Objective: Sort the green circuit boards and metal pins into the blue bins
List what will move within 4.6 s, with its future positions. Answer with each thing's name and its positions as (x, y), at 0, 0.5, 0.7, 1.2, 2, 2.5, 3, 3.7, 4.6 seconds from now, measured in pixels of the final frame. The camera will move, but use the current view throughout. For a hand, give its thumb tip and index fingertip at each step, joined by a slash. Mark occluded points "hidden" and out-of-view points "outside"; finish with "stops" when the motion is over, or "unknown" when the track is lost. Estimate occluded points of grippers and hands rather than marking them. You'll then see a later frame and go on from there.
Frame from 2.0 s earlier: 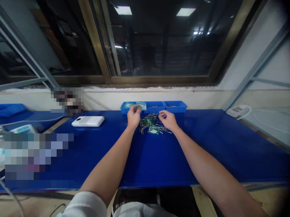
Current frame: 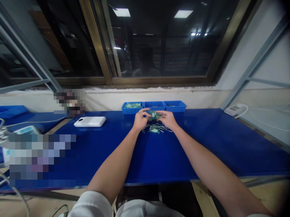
green circuit board in clear bag: (153, 115) (154, 116) (155, 115) (146, 106) (134, 105) stops
green circuit board in clear bag: (155, 129) (155, 129) (155, 129) (155, 129) (155, 129) (155, 129) (154, 122) (154, 117) (155, 115)
left hand: (148, 116)/(151, 117) (153, 115)/(151, 109) (153, 115)/(153, 111) (144, 111)/(143, 105) (142, 114)/(143, 109) (148, 122)/(152, 120) (152, 122)/(155, 120) (149, 117)/(153, 117) (152, 116)/(151, 114)
right hand: (156, 117)/(155, 112) (157, 115)/(160, 119) (157, 114)/(160, 119) (157, 115)/(157, 117) (155, 120)/(156, 118) (154, 132)/(154, 123) (154, 126)/(155, 122) (157, 118)/(156, 119) (157, 116)/(157, 111)

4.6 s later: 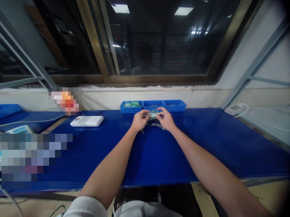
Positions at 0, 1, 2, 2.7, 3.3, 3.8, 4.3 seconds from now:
green circuit board in clear bag: (154, 115) (126, 102) (130, 104) stops
left hand: (151, 116)/(150, 113) (132, 109)/(125, 102) (146, 119)/(140, 115) (153, 131)/(148, 114) (159, 134)/(152, 114) (160, 131)/(153, 114) (159, 130)/(153, 114)
right hand: (156, 116)/(156, 110) (155, 117)/(155, 113) (152, 121)/(156, 112) (152, 119)/(158, 112) (153, 117)/(160, 112) (152, 118)/(153, 116) (153, 118)/(151, 116)

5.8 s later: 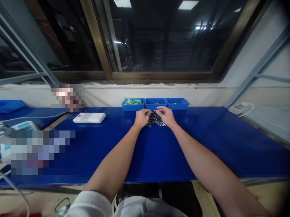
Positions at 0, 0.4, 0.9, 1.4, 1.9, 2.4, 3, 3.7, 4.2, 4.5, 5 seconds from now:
thin metal pin: (155, 111) (157, 110) (172, 104) hidden hidden hidden hidden hidden hidden hidden hidden
thin metal pin: hidden hidden hidden hidden hidden hidden hidden (156, 113) (157, 112) (160, 111) (172, 104)
left hand: (150, 112)/(152, 112) (149, 112)/(150, 106) (148, 114)/(149, 112) (154, 115)/(151, 113) (157, 118)/(153, 114) (156, 119)/(153, 114) (156, 118)/(152, 113) (154, 115)/(155, 115) (153, 114)/(155, 114) (152, 114)/(152, 111) (150, 114)/(150, 111)
right hand: (157, 111)/(156, 109) (160, 109)/(158, 109) (172, 107)/(172, 101) (167, 111)/(167, 108) (159, 115)/(158, 114) (160, 115)/(160, 114) (162, 115)/(160, 116) (158, 113)/(157, 113) (158, 112)/(157, 112) (163, 110)/(162, 110) (173, 107)/(172, 103)

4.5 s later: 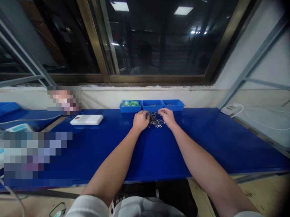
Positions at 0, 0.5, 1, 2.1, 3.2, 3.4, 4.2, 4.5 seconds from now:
thin metal pin: (157, 112) (168, 105) hidden hidden hidden hidden hidden hidden
thin metal pin: hidden hidden hidden hidden (155, 113) (154, 113) (165, 107) hidden
left hand: (149, 115)/(149, 113) (147, 115)/(147, 113) (149, 116)/(146, 112) (156, 124)/(150, 114) (152, 116)/(152, 115) (150, 115)/(151, 116) stops
right hand: (159, 112)/(158, 112) (169, 108)/(168, 105) (165, 111)/(167, 107) (155, 117)/(160, 115) (157, 112)/(158, 114) (155, 113)/(157, 113) (166, 106)/(166, 111) (173, 103)/(170, 102)

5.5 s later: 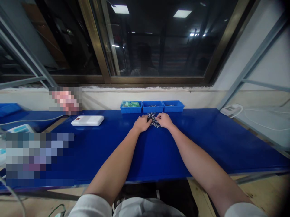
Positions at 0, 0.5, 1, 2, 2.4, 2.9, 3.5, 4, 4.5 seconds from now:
thin metal pin: hidden (155, 114) (153, 113) (160, 107) hidden hidden hidden hidden hidden
thin metal pin: hidden hidden hidden hidden hidden hidden (157, 114) (155, 114) (166, 110)
left hand: (152, 120)/(149, 116) (152, 118)/(153, 115) (154, 118)/(154, 120) (146, 116)/(147, 114) (147, 116)/(147, 113) (157, 124)/(151, 115) (154, 117)/(153, 116) (152, 116)/(153, 118) (147, 115)/(147, 113)
right hand: (156, 117)/(157, 119) (156, 114)/(155, 114) (154, 113)/(154, 114) (162, 102)/(158, 108) (163, 105)/(160, 109) (159, 119)/(158, 118) (158, 114)/(159, 117) (156, 115)/(157, 114) (168, 104)/(165, 109)

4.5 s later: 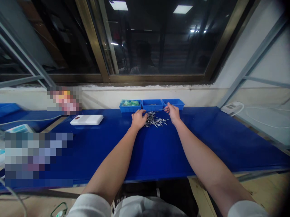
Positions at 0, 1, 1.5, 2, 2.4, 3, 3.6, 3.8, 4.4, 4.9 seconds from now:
thin metal pin: hidden hidden (154, 115) (154, 114) (155, 114) (162, 110) hidden hidden hidden hidden
left hand: (146, 114)/(146, 112) (148, 116)/(147, 113) (155, 118)/(155, 116) (154, 117)/(153, 119) (155, 117)/(154, 117) (147, 114)/(148, 113) (147, 114)/(148, 112) (152, 117)/(149, 113) (155, 121)/(150, 115) (154, 119)/(152, 113)
right hand: (168, 103)/(165, 108) (166, 119)/(165, 115) (154, 115)/(155, 116) (155, 115)/(155, 115) (156, 113)/(155, 116) (164, 102)/(162, 110) (167, 102)/(161, 105) (162, 113)/(163, 115) (159, 119)/(162, 121) (159, 115)/(160, 118)

